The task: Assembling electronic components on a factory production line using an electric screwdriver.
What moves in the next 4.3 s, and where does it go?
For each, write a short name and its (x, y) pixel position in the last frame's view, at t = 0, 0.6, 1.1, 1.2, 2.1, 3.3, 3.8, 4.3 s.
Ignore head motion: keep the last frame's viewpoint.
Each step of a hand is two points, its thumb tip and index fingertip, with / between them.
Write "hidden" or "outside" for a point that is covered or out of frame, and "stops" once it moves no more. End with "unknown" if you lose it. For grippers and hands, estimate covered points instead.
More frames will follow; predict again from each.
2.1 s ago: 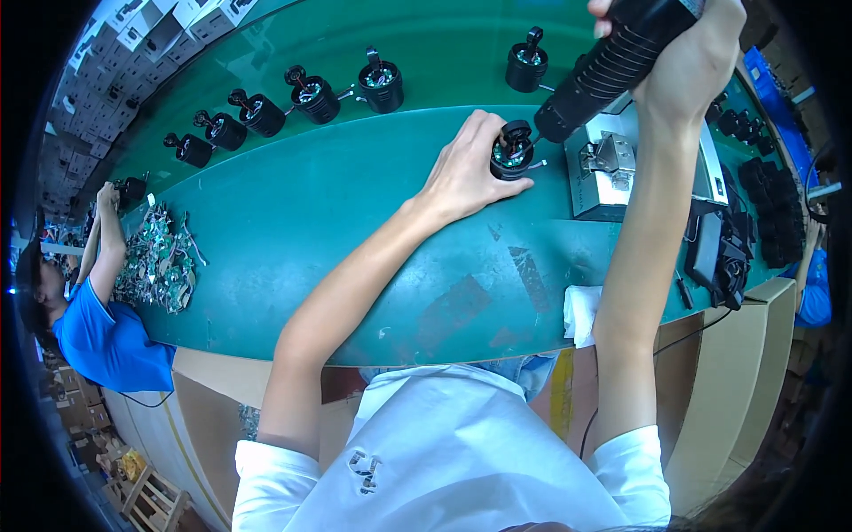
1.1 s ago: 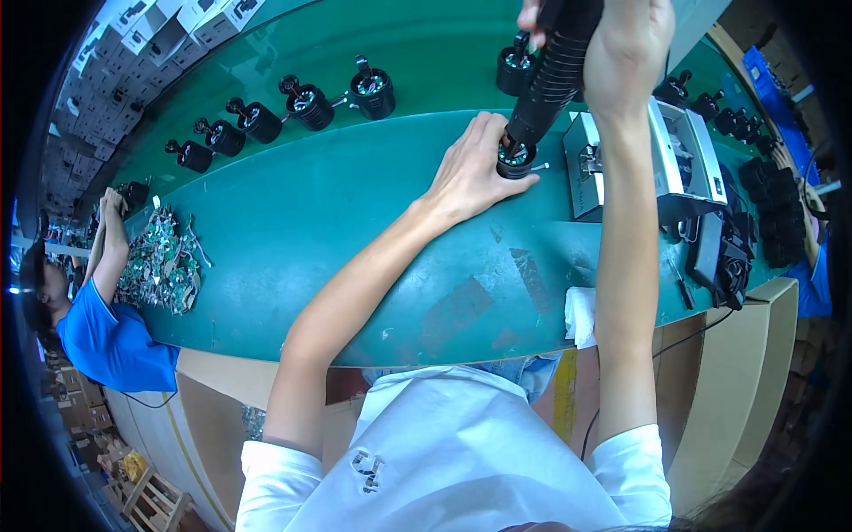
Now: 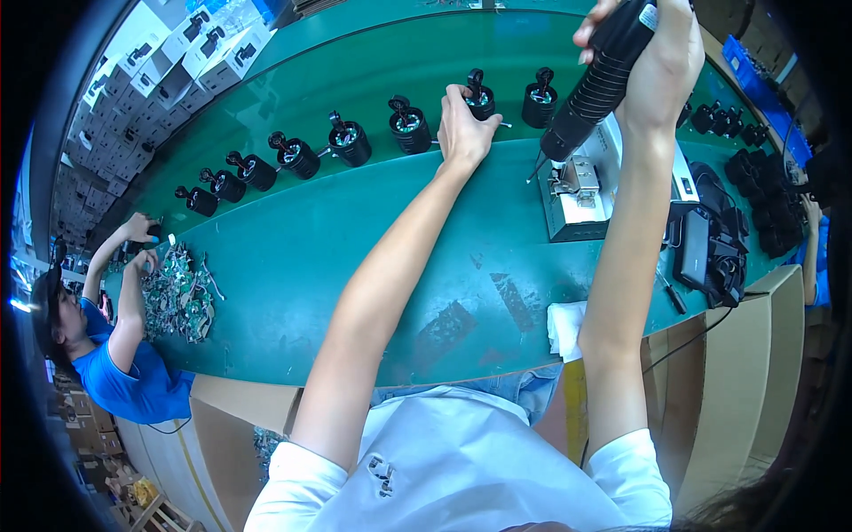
black electric screwdriver: (602, 80) (537, 100) (515, 103) (501, 105) (534, 92) (430, 112) (574, 89) (599, 74)
black cylindrical housing with circuit board: (478, 101) (477, 183) (473, 187) (468, 187) (454, 187) (447, 179) (415, 117) (364, 134)
black cylindrical housing with circuit board: (539, 104) (539, 104) (539, 104) (539, 104) (539, 104) (539, 104) (539, 104) (503, 102)
left hand: (494, 121)/(464, 92) (476, 208)/(475, 174) (468, 210)/(467, 177) (463, 209)/(462, 179) (462, 205)/(450, 174) (462, 194)/(446, 164) (434, 126)/(407, 96) (511, 121)/(484, 87)
right hand: outside outside/(573, 7) (564, 7)/(560, 20) (545, 6)/(538, 18) outside/(554, 2) outside/(425, 30) outside/(596, 2) outside

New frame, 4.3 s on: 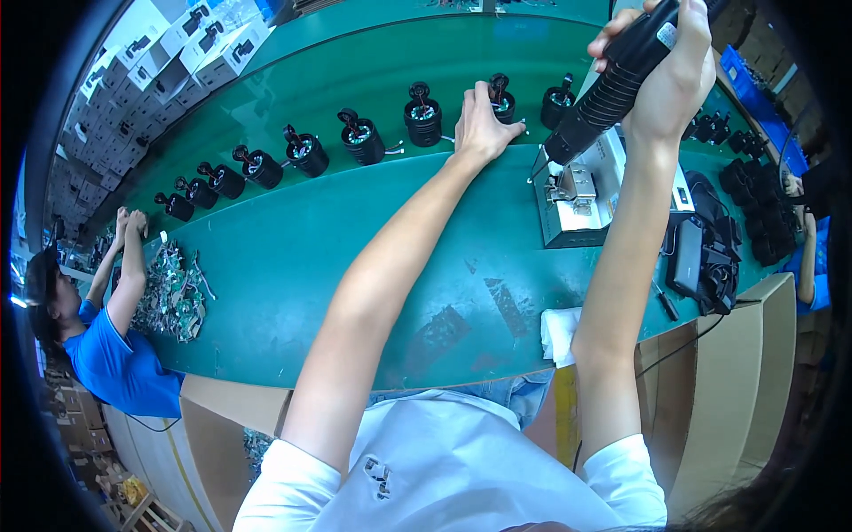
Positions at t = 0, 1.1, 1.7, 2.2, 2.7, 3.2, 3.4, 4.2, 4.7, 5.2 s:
black electric screwdriver: (612, 85) (518, 107) (520, 102) (532, 101) (479, 107) (448, 112) (478, 102) (614, 97) (641, 85) (553, 98)
black cylindrical housing with circuit board: (501, 105) (486, 190) (482, 187) (466, 179) (465, 182) (461, 179) (462, 180) (437, 117) stops
black cylindrical housing with circuit board: (558, 106) (558, 106) (558, 106) (558, 106) (558, 106) (558, 106) (558, 106) (558, 106) (514, 99) (488, 183)
left hand: (512, 126)/(486, 90) (485, 208)/(484, 172) (476, 210)/(469, 176) (466, 203)/(451, 172) (465, 199)/(448, 166) (462, 198)/(445, 169) (466, 196)/(451, 166) (524, 116)/(502, 75) (520, 120)/(501, 92) (489, 206)/(491, 172)
right hand: outside/(645, 7) outside/(538, 23) outside/(543, 15) outside/(544, 17) outside/(498, 23) (454, 11)/(437, 36) outside/(485, 16) (694, 13)/(644, 20) (725, 24)/outside outside/(579, 9)

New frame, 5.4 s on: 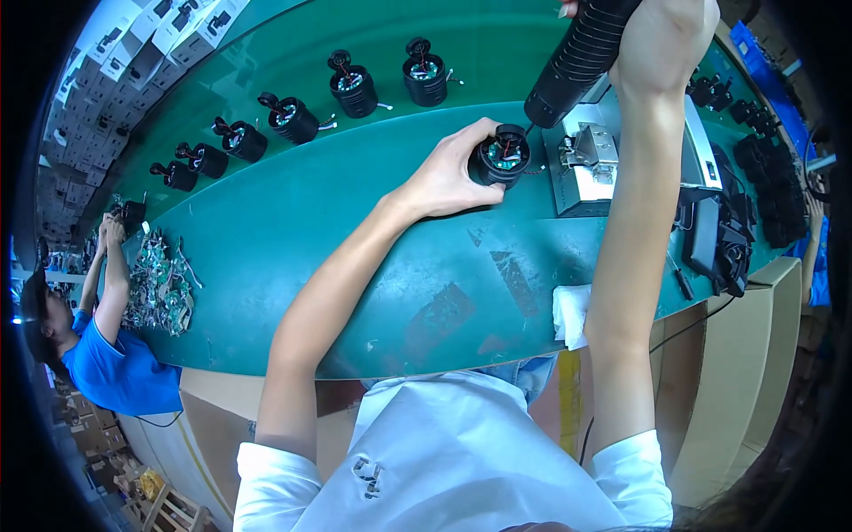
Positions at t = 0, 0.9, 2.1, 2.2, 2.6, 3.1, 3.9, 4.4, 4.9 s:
black electric screwdriver: (580, 59) (531, 60) (529, 53) (518, 56) (481, 63) (670, 41) (757, 47) (636, 40) hidden
black cylindrical housing with circuit board: (501, 157) (496, 159) (481, 153) (479, 155) (478, 155) (457, 71) (386, 91) stops
black cylindrical housing with circuit board: (606, 53) (606, 53) (606, 53) (606, 53) (606, 53) (606, 53) (585, 43) (508, 156) (486, 159)
left hand: (500, 189)/(504, 147) (490, 192)/(490, 150) (486, 178)/(470, 135) (483, 180)/(467, 135) (482, 179)/(467, 136) (466, 101)/(447, 55) (586, 68)/(565, 28) (510, 189)/(508, 146) (493, 186)/(488, 143)

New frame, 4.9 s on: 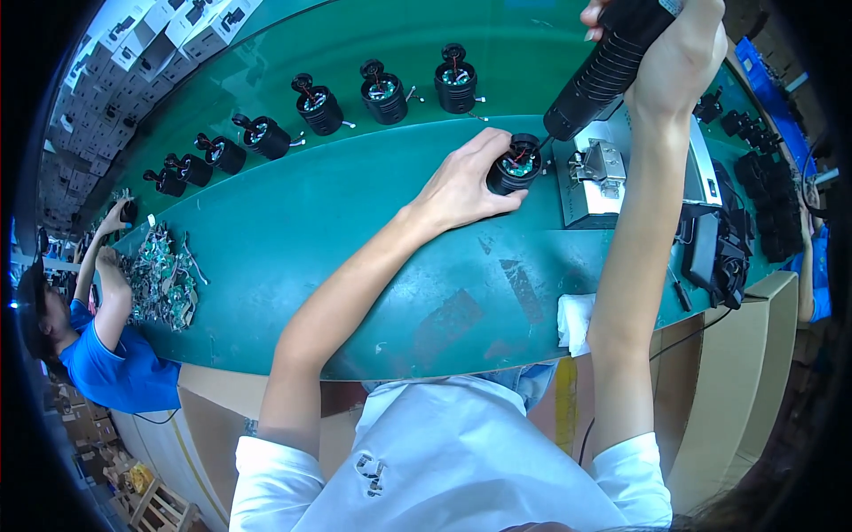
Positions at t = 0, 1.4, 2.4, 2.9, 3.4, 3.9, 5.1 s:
black electric screwdriver: hidden (578, 72) (551, 78) (525, 83) (605, 89) (641, 103) (709, 86)
black cylindrical housing with circuit board: (514, 168) (512, 172) (496, 163) (492, 166) (501, 156) (496, 97) (445, 87)
black cylindrical housing with circuit board: hidden hidden hidden hidden hidden (614, 103) (591, 118)
left hand: (517, 193)/(515, 154) (509, 194)/(509, 153) (499, 191)/(488, 143) (498, 191)/(487, 144) (506, 177)/(498, 130) (507, 110)/(483, 69) (571, 151)/(559, 110)

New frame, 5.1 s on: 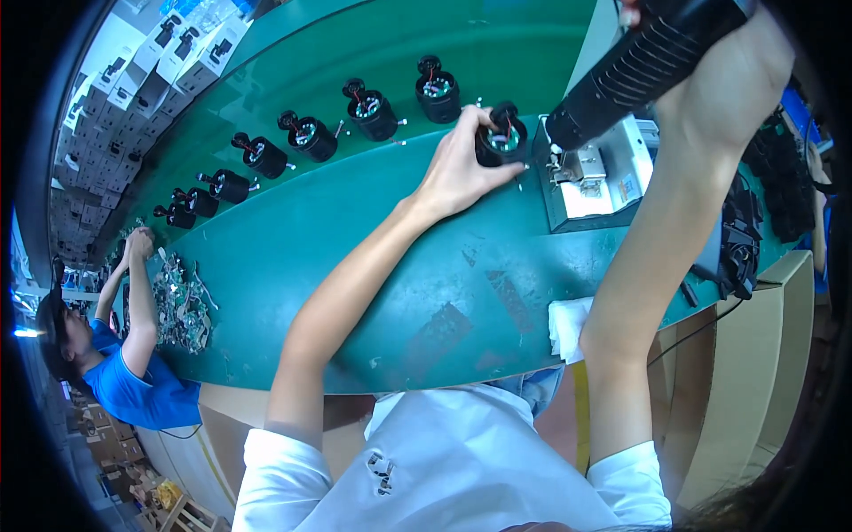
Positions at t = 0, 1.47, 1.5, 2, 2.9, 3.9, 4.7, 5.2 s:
black electric screwdriver: (636, 69) (453, 101) (455, 99) (467, 103) (390, 122) (540, 63) hidden hidden
black cylindrical housing with circuit board: (501, 140) (464, 181) (464, 181) (453, 186) (466, 179) (444, 100) (424, 102) (413, 103)
left hand: (511, 169)/(491, 127) (456, 214)/(453, 172) (453, 215)/(449, 173) (437, 218)/(418, 179) (438, 213)/(418, 175) (430, 143)/(402, 100) (668, 45)/(655, 13) (609, 78)/(588, 48)

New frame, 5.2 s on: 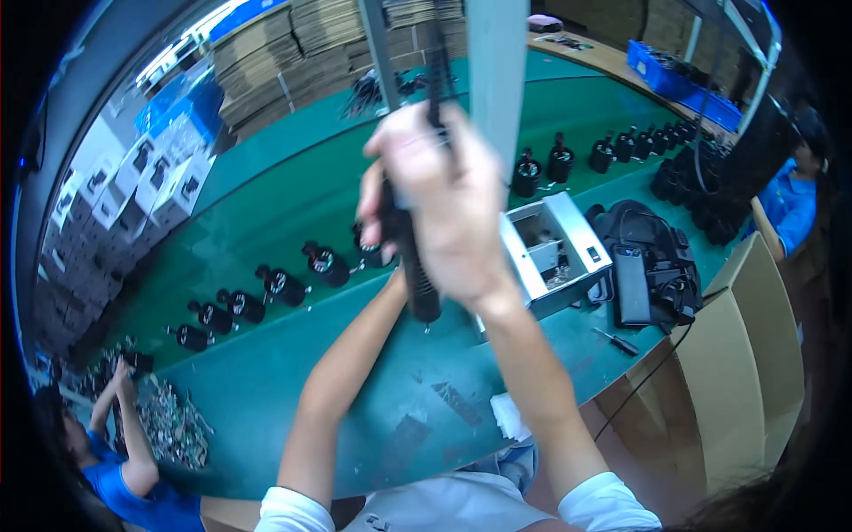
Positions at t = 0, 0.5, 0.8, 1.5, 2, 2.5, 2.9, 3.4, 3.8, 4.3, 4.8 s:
black electric screwdriver: (410, 239) (357, 298) (347, 302) (344, 305) (342, 306) (345, 311) (387, 286) (388, 275) (387, 274) (379, 277) (391, 297)
black cylindrical housing with circuit board: hidden (372, 328) (363, 334) (361, 338) (355, 340) (358, 342) (362, 337) stops
left hand: (466, 237)/(449, 217) (396, 336)/(379, 317) (389, 340)/(370, 323) (385, 342)/(370, 324) (381, 343)/(366, 325) (382, 339)/(366, 322) (382, 342)/(371, 319) (381, 344)/(380, 314) (379, 345)/(378, 317) (383, 347)/(377, 322) (386, 347)/(378, 321)
right hand: (388, 128)/(374, 146) (341, 240)/(334, 243) (324, 250)/(320, 251) unknown

